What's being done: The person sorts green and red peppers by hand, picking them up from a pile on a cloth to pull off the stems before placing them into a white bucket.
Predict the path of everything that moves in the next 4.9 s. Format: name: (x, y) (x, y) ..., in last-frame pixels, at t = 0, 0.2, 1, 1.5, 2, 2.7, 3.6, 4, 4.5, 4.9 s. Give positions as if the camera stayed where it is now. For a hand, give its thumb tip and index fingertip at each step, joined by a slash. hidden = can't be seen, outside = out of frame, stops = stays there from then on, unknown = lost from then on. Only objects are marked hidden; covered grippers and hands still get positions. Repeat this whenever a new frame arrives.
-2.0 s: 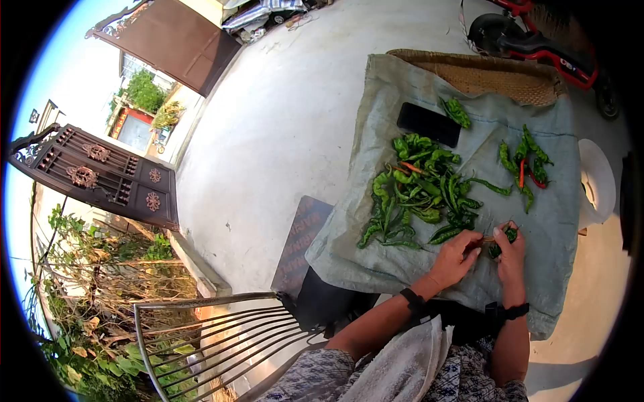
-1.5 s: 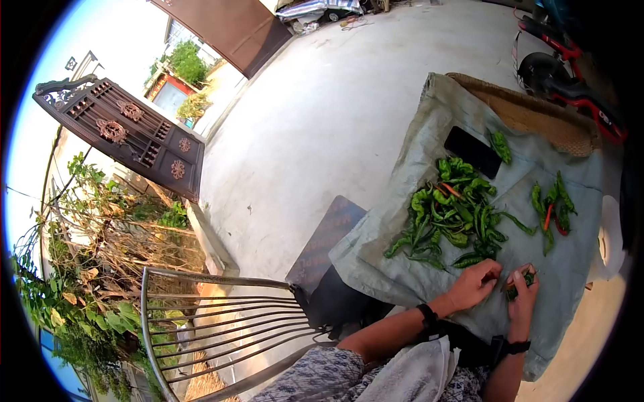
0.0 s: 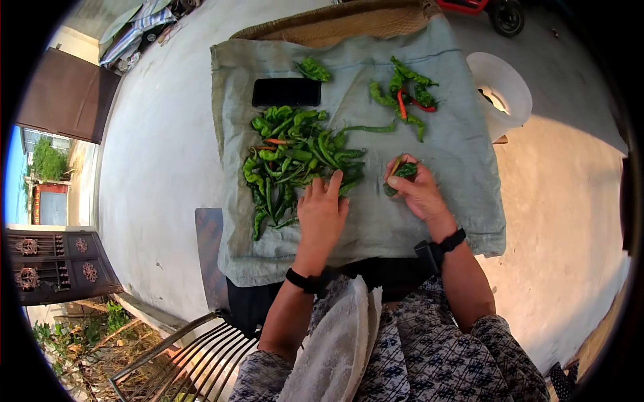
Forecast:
bunch of dark green peppers: (402, 175) (402, 174) (402, 176) (398, 178) (396, 184) (390, 187) (396, 191) (477, 128) (490, 90) hidden
pair of long green peppers: (348, 184) (348, 190) (337, 186) (369, 193) (372, 194) (370, 192) (387, 192) (448, 126) hidden hidden
left hand: (342, 200)/(338, 174) (343, 205)/(340, 179) (337, 195)/(329, 168) (362, 196)/(373, 185) (367, 194)/(375, 185) (372, 195)/(371, 177) (376, 199)/(374, 193) (367, 192)/(374, 193) (367, 193)/(374, 192) (372, 197)/(375, 192)
right hand: (391, 177)/(393, 168) (391, 177)/(393, 168) (390, 179)/(391, 169) (390, 182)/(388, 170) (385, 194)/(386, 176) (378, 194)/(378, 178) (382, 197)/(381, 186) (465, 119)/(470, 111) (511, 68)/(520, 69) (436, 129)/(435, 116)

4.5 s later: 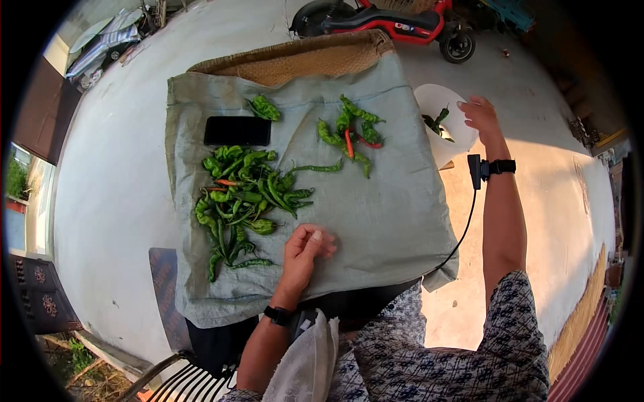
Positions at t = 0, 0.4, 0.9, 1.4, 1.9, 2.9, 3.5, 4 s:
bunch of slender green peppers: (223, 250) (223, 250) (233, 245) (236, 239) (269, 222) (328, 226) (329, 218) (329, 214)
left hand: (318, 232)/(324, 230) (322, 235)/(326, 230) (247, 255)/(228, 239) (247, 252)/(219, 228) (278, 232)/(260, 210) (332, 245)/(321, 228) (337, 236)/(319, 224) (337, 230)/(319, 219)
right hand: (459, 99)/(468, 98) (383, 168)/(383, 155) (344, 237)/(343, 221) (342, 231)/(345, 222) (342, 230)/(345, 222) (346, 229)/(348, 218) (348, 226)/(349, 214) (354, 220)/(352, 204)

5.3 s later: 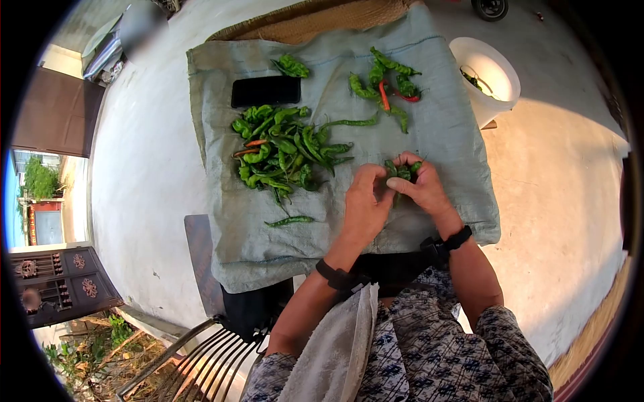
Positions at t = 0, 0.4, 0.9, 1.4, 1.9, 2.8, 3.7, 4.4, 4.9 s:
bunch of slender green peppers: (404, 174) (403, 176) (397, 179) (401, 181) (406, 178) (402, 178) (401, 180) (407, 177) (509, 100)
thin wrinkled green pepper: (291, 220) (291, 220) (292, 222) (297, 199) (351, 184) (373, 174) (389, 180) (397, 181) hidden
left hand: (389, 188)/(382, 175) (352, 206)/(355, 194) (293, 228)/(294, 214) (308, 209)/(296, 203) (348, 176)/(345, 173) (378, 185)/(372, 183) (390, 198)/(380, 191) (387, 199)/(384, 188) (395, 207)/(396, 190)
right hand: (390, 182)/(393, 169) (391, 180)/(394, 170) (390, 182)/(391, 173) (392, 183)/(394, 174) (395, 178)/(396, 168) (392, 180)/(398, 170) (389, 186)/(397, 174) (396, 181)/(405, 168) (500, 94)/(508, 91)

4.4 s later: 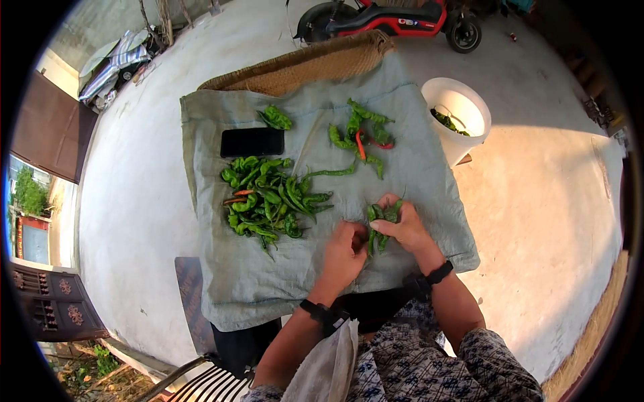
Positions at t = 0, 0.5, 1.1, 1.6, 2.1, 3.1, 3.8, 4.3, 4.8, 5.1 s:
bunch of slender green peppers: (382, 221) (473, 141) (507, 82) hidden hidden hidden hidden hidden hidden hidden
left hand: (365, 242)/(362, 232) (373, 249)/(373, 233) (374, 249)/(374, 233) (372, 247)/(372, 233) (365, 250)/(365, 241) (270, 236)/(255, 233) (282, 233)/(274, 223) (240, 235)/(228, 220) (251, 234)/(234, 211) (226, 221)/(221, 214)
right hand: (372, 225)/(380, 213) (464, 137)/(472, 132) (495, 73)/(508, 76) (452, 115)/(457, 103) (373, 226)/(372, 214) stops

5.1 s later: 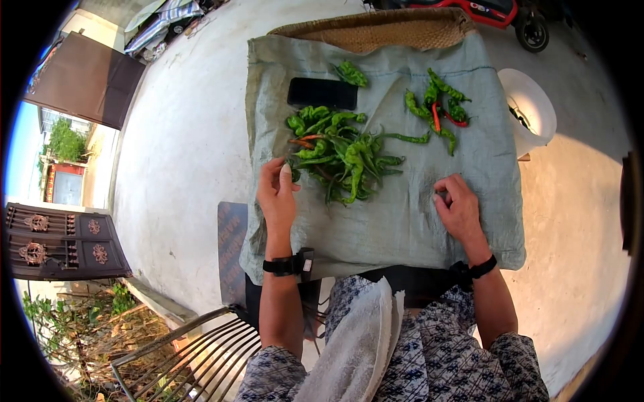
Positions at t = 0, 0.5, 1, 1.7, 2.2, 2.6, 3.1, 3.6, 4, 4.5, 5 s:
curled dark green pepper: (293, 170) (293, 177) (289, 177) hidden hidden (297, 170) (375, 189) (431, 201) (438, 193) (438, 189) (448, 194)
left hand: (288, 167)/(283, 160) (299, 173)/(292, 167) (283, 171)/(282, 164) (319, 160)/(322, 151) (344, 153)/(340, 139) (307, 162)/(303, 151) (387, 189)/(388, 175) (435, 203)/(439, 189) (427, 201)/(427, 174) (431, 196)/(434, 178) (447, 196)/(444, 170)

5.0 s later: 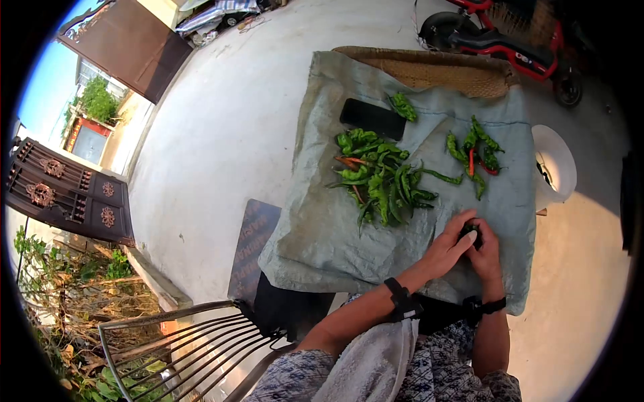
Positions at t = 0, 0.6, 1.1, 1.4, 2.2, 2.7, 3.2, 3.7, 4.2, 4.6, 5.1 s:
curled dark green pepper: (471, 234) (475, 231) (479, 228) (484, 224) (490, 235) (572, 165) hidden hidden hidden hidden hidden
bunch of light green peppers: (378, 195) (378, 195) (378, 195) (378, 195) (378, 195) (378, 195) (378, 195) (378, 195) (378, 195) (368, 183) (412, 203)
left hand: (470, 236)/(471, 212) (452, 240)/(457, 229) (453, 252)/(461, 236) (452, 253)/(459, 237) (451, 252)/(459, 236) (451, 252)/(457, 236) (450, 251)/(456, 236) (441, 245)/(446, 234) (385, 213)/(377, 201) (369, 198)/(360, 192) (403, 223)/(404, 207)
right hand: (463, 239)/(467, 223) (470, 236)/(475, 227) (474, 232)/(478, 219) (480, 229)/(486, 216) (488, 236)/(493, 228) (573, 169)/(581, 160) (508, 215)/(511, 204) (462, 240)/(466, 230) stops

